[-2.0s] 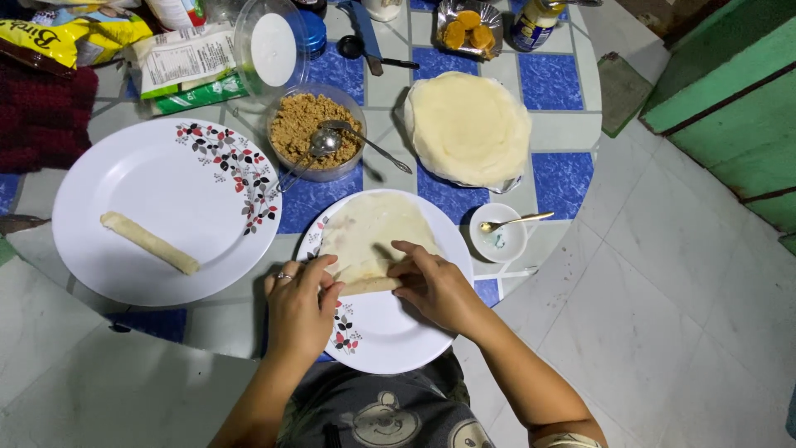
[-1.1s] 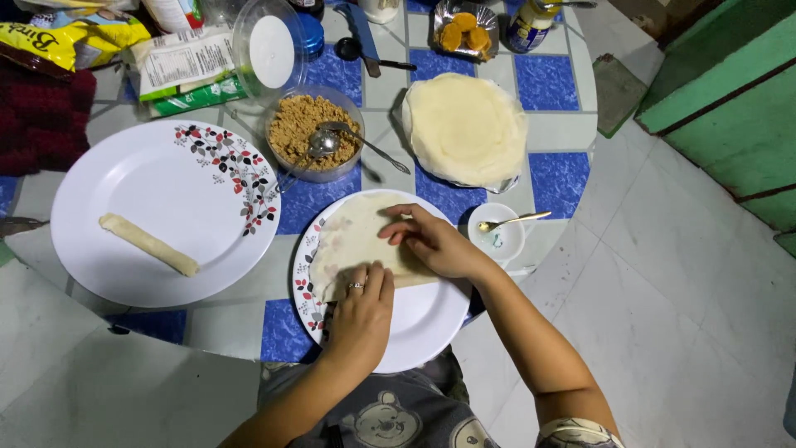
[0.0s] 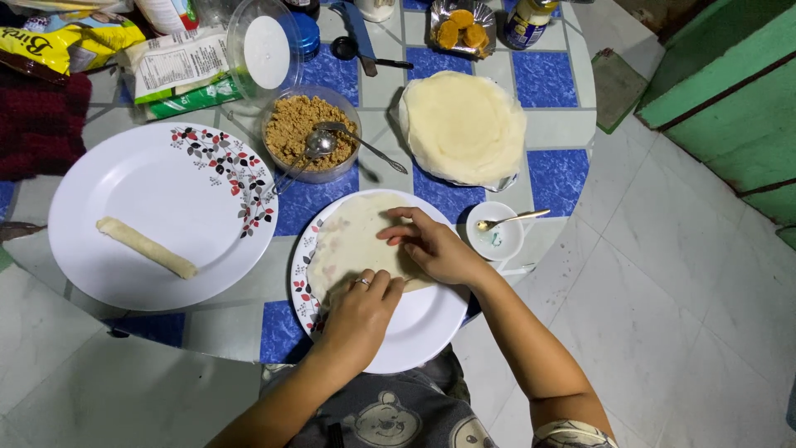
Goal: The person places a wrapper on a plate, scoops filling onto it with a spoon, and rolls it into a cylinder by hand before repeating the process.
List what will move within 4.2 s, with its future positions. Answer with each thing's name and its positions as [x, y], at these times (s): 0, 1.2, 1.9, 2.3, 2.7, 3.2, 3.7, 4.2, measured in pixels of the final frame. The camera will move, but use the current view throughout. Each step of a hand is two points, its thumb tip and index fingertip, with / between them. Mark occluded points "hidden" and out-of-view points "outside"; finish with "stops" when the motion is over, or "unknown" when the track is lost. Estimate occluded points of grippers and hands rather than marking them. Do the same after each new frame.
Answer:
left hand: [380, 307]/[396, 280] [356, 306]/[358, 277] [365, 305]/[366, 270] [364, 302]/[362, 294] [364, 301]/[362, 292] stops
right hand: [417, 250]/[387, 216] [399, 301]/[398, 247] [394, 305]/[396, 255] [397, 300]/[395, 253] [400, 292]/[397, 242] [396, 295]/[399, 277] [392, 302]/[389, 281] [395, 296]/[394, 271]

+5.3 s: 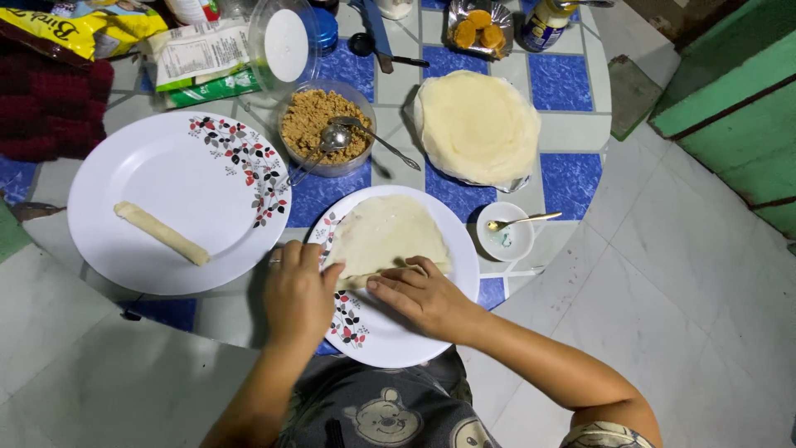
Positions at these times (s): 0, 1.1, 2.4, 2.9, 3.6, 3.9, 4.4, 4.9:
filled spring roll wrapper: [387, 243] [391, 240] [399, 238] [400, 236] [401, 241] stops
left hand: [340, 267]/[319, 255] [352, 285]/[341, 242] [355, 301]/[386, 266] [369, 289]/[395, 259] [379, 295]/[425, 265] [383, 302]/[425, 268] stops
right hand: [392, 303]/[369, 281] [388, 297]/[353, 269] [441, 278]/[446, 232] [427, 281]/[430, 232] [449, 269]/[474, 230] [445, 270]/[474, 228] [447, 265]/[473, 226] [446, 261]/[474, 221]

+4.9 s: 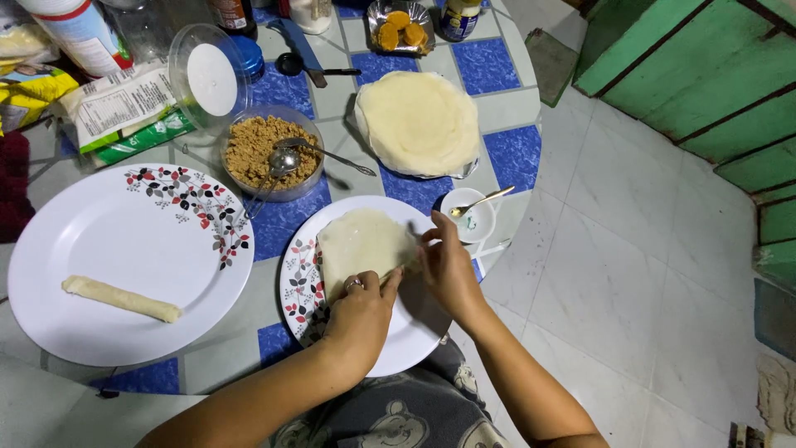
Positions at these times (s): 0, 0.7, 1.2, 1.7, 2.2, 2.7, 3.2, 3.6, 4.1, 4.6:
filled spring roll wrapper: [366, 253] [359, 255] [355, 258] [355, 258] [355, 258] [352, 259] [352, 259] [350, 254] stops
left hand: [361, 314]/[393, 269] [354, 322]/[358, 275] [343, 311]/[339, 300] [339, 321]/[339, 301] [339, 323]/[338, 302] [340, 319]/[338, 298] [328, 329]/[337, 295] [329, 298]/[334, 291] [321, 315]/[332, 289] [333, 304]/[327, 286]
right hand: [415, 258]/[434, 214] [406, 279]/[406, 258] [405, 279]/[395, 256] [406, 275]/[397, 260] [407, 278]/[411, 258] [401, 289]/[397, 267] [399, 283]/[391, 261] [399, 268]/[388, 232] [390, 262]/[385, 235] [394, 271]/[389, 243]

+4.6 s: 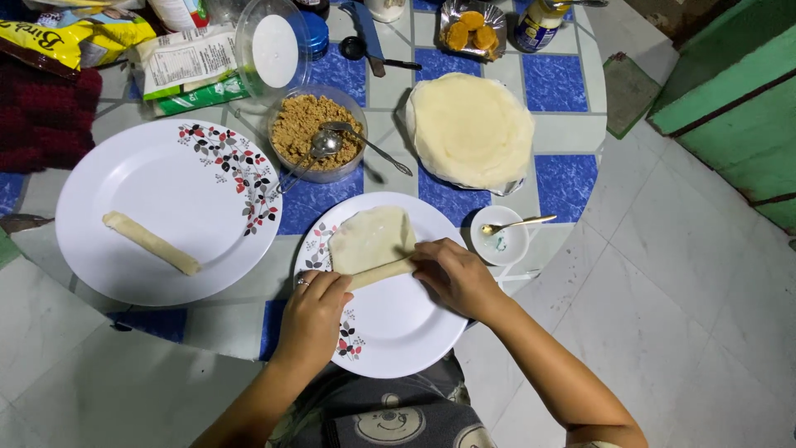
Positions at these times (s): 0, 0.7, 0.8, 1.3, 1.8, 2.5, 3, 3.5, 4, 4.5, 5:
left hand: [349, 297]/[346, 278] [350, 300]/[350, 283] [351, 301]/[350, 283] [343, 282]/[341, 270] [341, 281]/[342, 275] [335, 285]/[344, 265] [335, 278]/[345, 261] [336, 286]/[348, 267] [330, 286]/[346, 266] [327, 281]/[346, 263] [336, 272]/[342, 263]
right hand: [416, 278]/[417, 249] [424, 280]/[433, 260] [425, 280]/[436, 257] [414, 262]/[421, 233] [424, 266]/[430, 236] [420, 263]/[413, 239] [414, 268]/[418, 238] [416, 269]/[422, 239] [416, 267]/[422, 238] [421, 265]/[427, 240] [423, 258]/[435, 224]

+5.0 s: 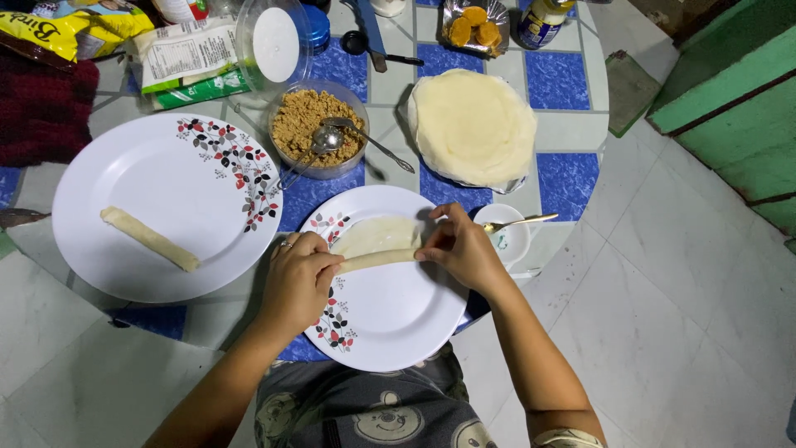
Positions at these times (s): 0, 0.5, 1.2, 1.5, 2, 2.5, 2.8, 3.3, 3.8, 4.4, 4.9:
small gold spoon: [514, 223] [514, 223] [514, 223] [514, 223] [514, 223] [514, 223] [514, 223] [517, 224] [534, 223] [443, 231] [426, 225]
left hand: [335, 268]/[340, 259] [342, 278]/[349, 260] [333, 278]/[348, 258] [345, 276]/[347, 263] [339, 266]/[343, 261] [353, 287]/[366, 253] [403, 296]/[389, 249] [402, 300]/[389, 254] [400, 301]/[388, 254] [418, 302]/[393, 249] [413, 301]/[390, 251]
right hand: [422, 254]/[434, 220] [417, 255]/[426, 231] [418, 261]/[423, 246] [420, 267]/[428, 250] [421, 260]/[434, 230] [416, 268]/[422, 239] [417, 269]/[416, 239] [542, 231]/[542, 204] [552, 229]/[551, 214] [454, 228]/[462, 209] [440, 228]/[451, 214]

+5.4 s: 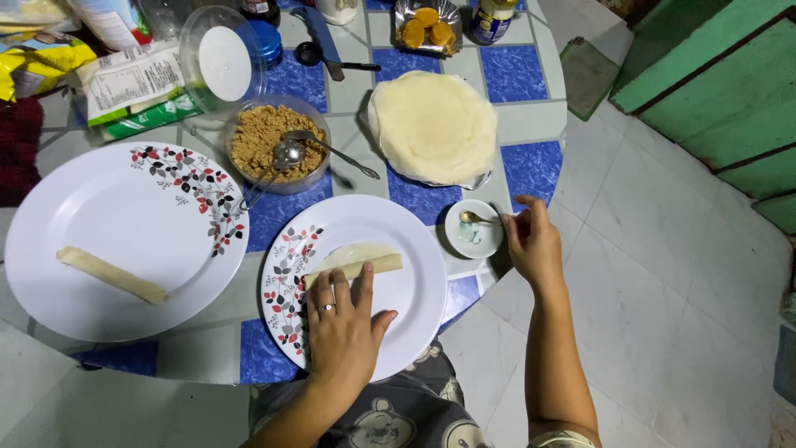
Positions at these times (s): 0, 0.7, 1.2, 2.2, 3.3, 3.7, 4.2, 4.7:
small gold spoon: [486, 221] [490, 236] [490, 236] [498, 228] [402, 247] [364, 262] [392, 233] [493, 230]
right hand: [505, 217]/[519, 201] [374, 271]/[345, 251] [468, 225]/[442, 214] [522, 234]/[520, 210] [434, 245]/[420, 222] [395, 267]/[379, 229] [423, 243]/[416, 223] [516, 235]/[529, 215]

